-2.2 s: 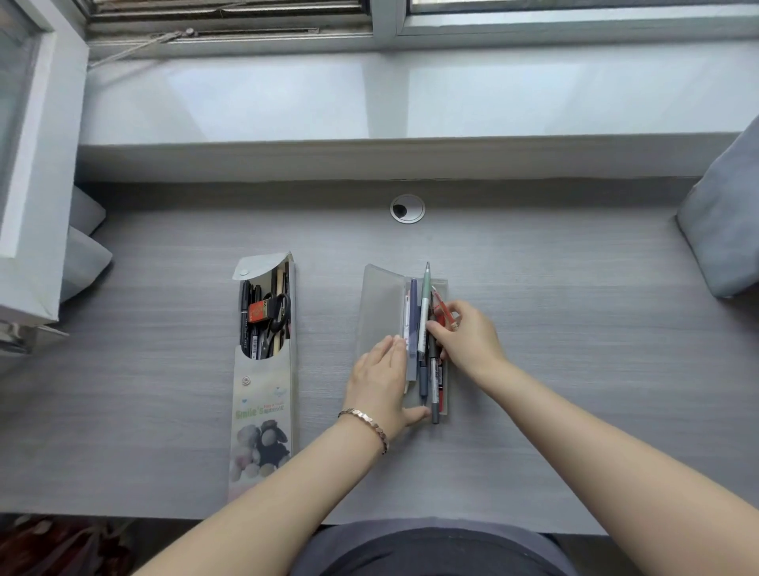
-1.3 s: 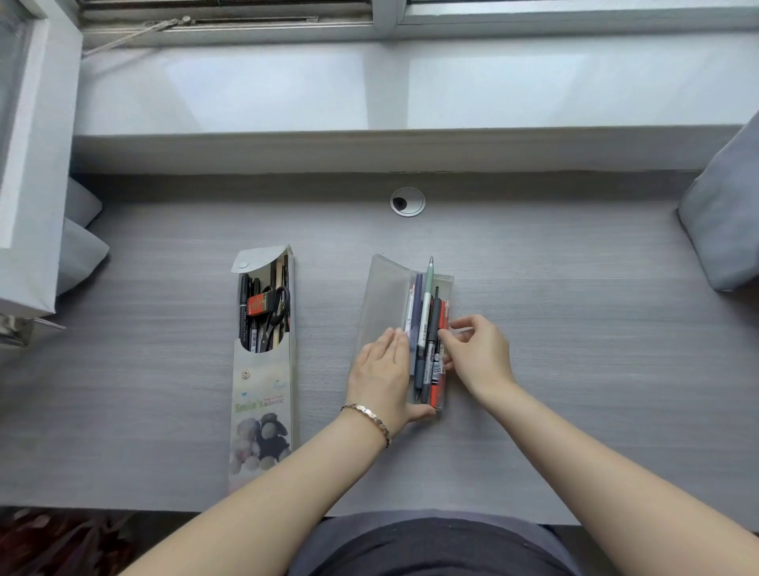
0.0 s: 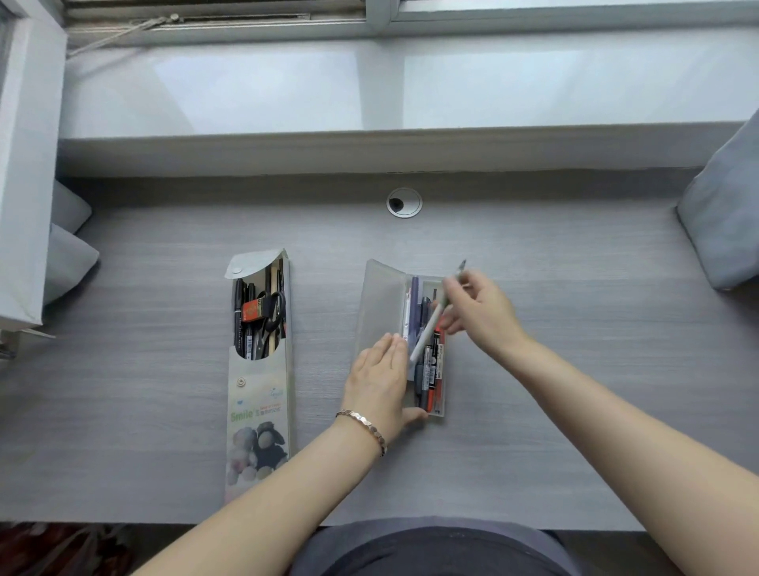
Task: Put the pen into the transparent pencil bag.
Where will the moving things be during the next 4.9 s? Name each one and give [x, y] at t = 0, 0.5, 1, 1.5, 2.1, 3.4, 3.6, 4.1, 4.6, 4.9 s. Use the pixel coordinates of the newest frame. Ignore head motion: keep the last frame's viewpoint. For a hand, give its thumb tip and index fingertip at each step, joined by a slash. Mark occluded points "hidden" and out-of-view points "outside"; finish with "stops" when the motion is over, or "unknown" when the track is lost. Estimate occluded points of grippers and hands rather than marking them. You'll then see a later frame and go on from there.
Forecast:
green and white pen: [438, 312] [433, 354] [437, 362] [433, 354] stops
blue-purple pen: [414, 324] [414, 324] [414, 324] [413, 329] [416, 355] stops
slim white pen: [407, 316] [407, 316] [407, 316] [407, 316] [407, 316] [407, 316] [406, 338] [409, 348] stops
left hand: [430, 400]/[403, 321] [430, 395]/[404, 320] [432, 444]/[397, 360] [415, 445]/[387, 345] [407, 442]/[382, 345] [426, 445]/[391, 364] [409, 454]/[385, 365] stops
right hand: [440, 277]/[440, 291] [437, 367]/[422, 374] [427, 345]/[429, 346] [408, 313]/[421, 318] [433, 377]/[421, 367] [425, 282]/[418, 280] [423, 285]/[413, 288] [453, 274]/[425, 272] [460, 289]/[433, 296] [467, 286]/[443, 283]

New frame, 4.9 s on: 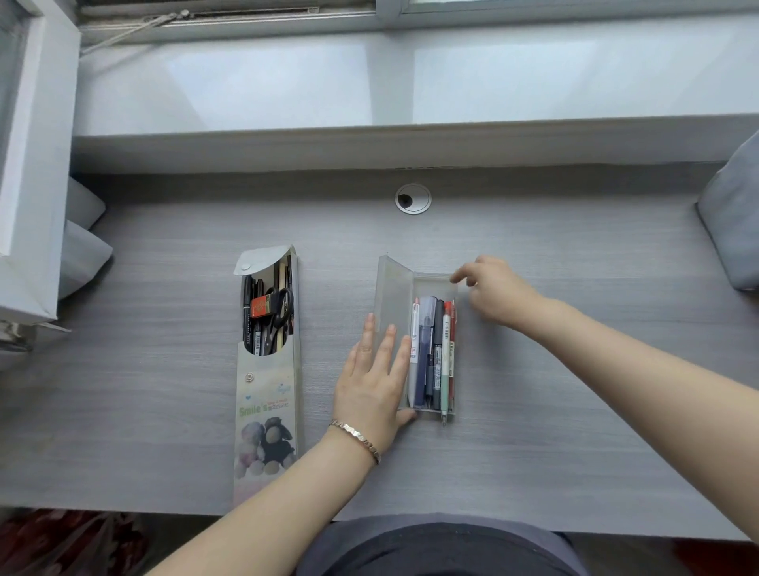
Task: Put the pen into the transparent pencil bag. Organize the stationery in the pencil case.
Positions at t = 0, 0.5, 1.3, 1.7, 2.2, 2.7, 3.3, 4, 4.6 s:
transparent plastic pencil box: [420, 337] [420, 338] [424, 339] [431, 341] [434, 336] [435, 342] [430, 294] stops
white pencil case with sheep picture: [267, 375] [267, 375] [267, 375] [267, 375] [267, 375] [267, 375] [269, 377] [355, 409] [386, 393]
green and white pen: [446, 367] [454, 371] [412, 353] [415, 351] hidden hidden hidden hidden hidden
left hand: [414, 447]/[394, 359] [412, 448]/[394, 360] [414, 441]/[405, 342] [441, 405]/[424, 322] [450, 429]/[453, 345] [451, 401]/[436, 359] [307, 344]/[227, 323] [398, 438]/[412, 355] [396, 424]/[416, 354]
right hand: [476, 285]/[452, 281] [440, 360]/[456, 368] [416, 343]/[440, 355] [449, 335]/[458, 351] [453, 330]/[451, 341] [451, 330]/[450, 344] [400, 290]/[444, 234] [447, 393]/[459, 321] [553, 420]/[530, 396]

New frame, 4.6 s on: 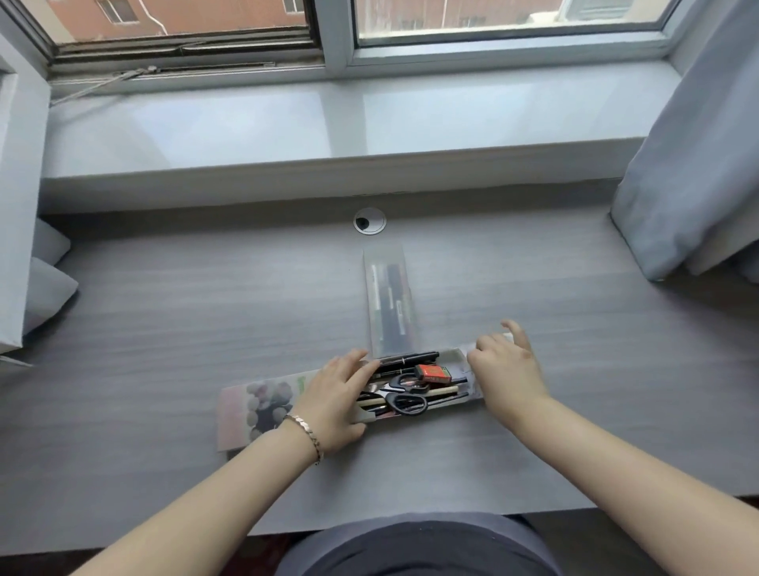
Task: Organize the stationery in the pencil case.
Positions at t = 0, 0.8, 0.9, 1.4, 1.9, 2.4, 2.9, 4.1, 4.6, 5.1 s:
orange and black eraser: [434, 374] [433, 375] [433, 375] [452, 330] [453, 341] stops
black-handled scissors: [389, 394] [394, 394] [395, 393] [396, 379] [397, 379] [375, 336] [335, 385] stops
dark blue pencil: hidden hidden hidden hidden hidden hidden [412, 402] [463, 374] [415, 408] [416, 415]
light wooden pencil: hidden hidden hidden [429, 403] [429, 403] [429, 403] [413, 418] [408, 393] stops
left hand: [363, 427]/[379, 359] [398, 407]/[399, 386] [399, 403]/[398, 381] [394, 374]/[392, 366] [396, 379]/[394, 367] [378, 341]/[380, 322] [362, 427]/[358, 354] [371, 426]/[352, 356] stops
right hand: [504, 406]/[481, 386] [447, 367]/[434, 351] [456, 392]/[449, 372] [463, 322]/[466, 320] [476, 369]/[451, 367] [477, 405]/[470, 417] [439, 411]/[445, 395] [498, 353]/[515, 334] [455, 399]/[450, 396] [458, 386]/[462, 387]

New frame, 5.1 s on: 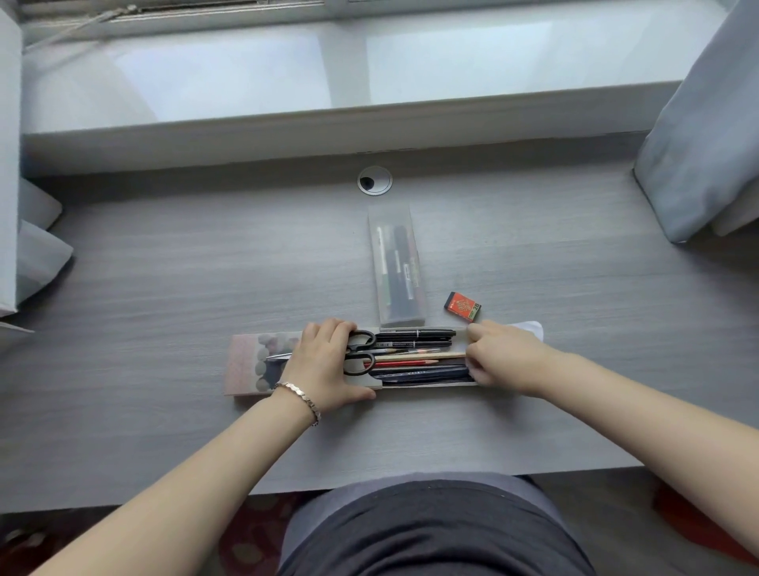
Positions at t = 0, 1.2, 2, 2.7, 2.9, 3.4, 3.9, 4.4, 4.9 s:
dark blue pencil: [423, 375] [423, 375] [423, 375] [423, 375] [423, 375] [423, 375] [423, 375] [425, 381] [419, 347]
right hand: [467, 351]/[471, 351] [429, 324]/[409, 318] [429, 344]/[425, 345] [466, 362]/[459, 358] [469, 360]/[448, 343] [467, 356]/[466, 355] [456, 350]/[463, 348] [451, 389]/[463, 374] [455, 324]/[456, 317]

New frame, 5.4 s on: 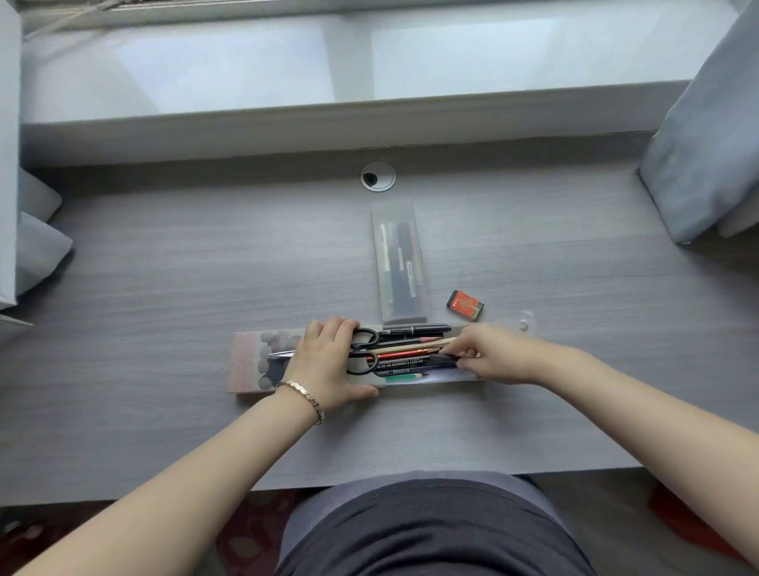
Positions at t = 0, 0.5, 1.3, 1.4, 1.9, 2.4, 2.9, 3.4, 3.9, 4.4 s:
black-handled scissors: [342, 353] [337, 348] [341, 346] [342, 345] [344, 348] [341, 347] [339, 347] [373, 338] [455, 355] [395, 350]
light wooden pencil: [415, 346] [415, 346] [415, 346] [415, 346] [423, 348] [416, 346] [410, 346] [396, 341] stops
left hand: [382, 388]/[360, 320] [382, 386]/[360, 319] [383, 387]/[361, 320] [382, 388]/[360, 320] [381, 389]/[359, 320] [383, 387]/[361, 318] [381, 388]/[359, 321] [407, 379]/[390, 296] [374, 393]/[353, 304] [361, 389]/[352, 311]
right hand: [458, 358]/[433, 360] [449, 360]/[433, 334] [454, 365]/[448, 362] [459, 354]/[452, 352] [478, 357]/[460, 346] [471, 350]/[460, 339] [459, 353]/[433, 329] [425, 330]/[421, 327] [478, 338]/[460, 340] [417, 340]/[409, 320]

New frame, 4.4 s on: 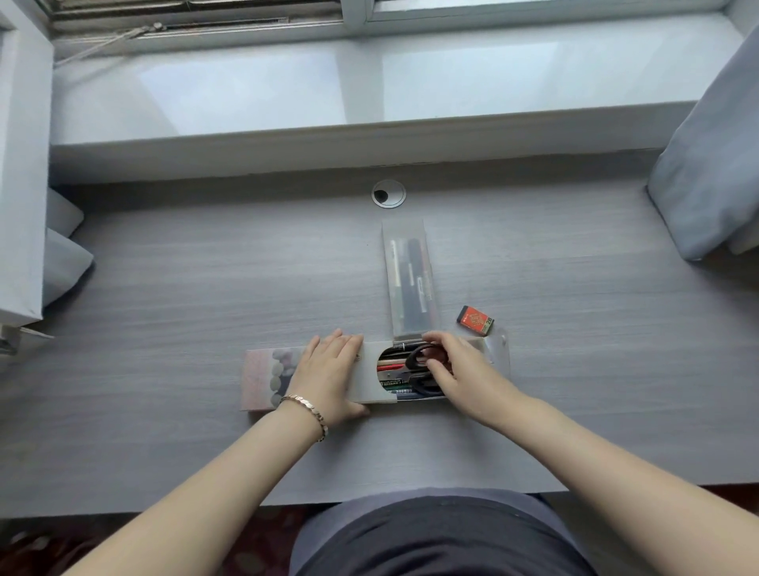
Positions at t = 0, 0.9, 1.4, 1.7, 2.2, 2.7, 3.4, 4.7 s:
orange and black eraser: [476, 321] [473, 321] [480, 305] [496, 364] [474, 364] [468, 356] [469, 359] hidden
left hand: [372, 404]/[364, 326] [408, 398]/[409, 344] [426, 396]/[461, 352] [442, 396]/[468, 354] [417, 427]/[433, 381] [416, 439]/[433, 385] [363, 408]/[342, 322] [352, 412]/[342, 342]
right hand: [428, 356]/[420, 335] [481, 306]/[485, 286] [470, 307]/[473, 288] [480, 362]/[485, 328] [466, 397]/[467, 378] [468, 362]/[473, 362] [484, 337]/[512, 323] [402, 361]/[408, 358]

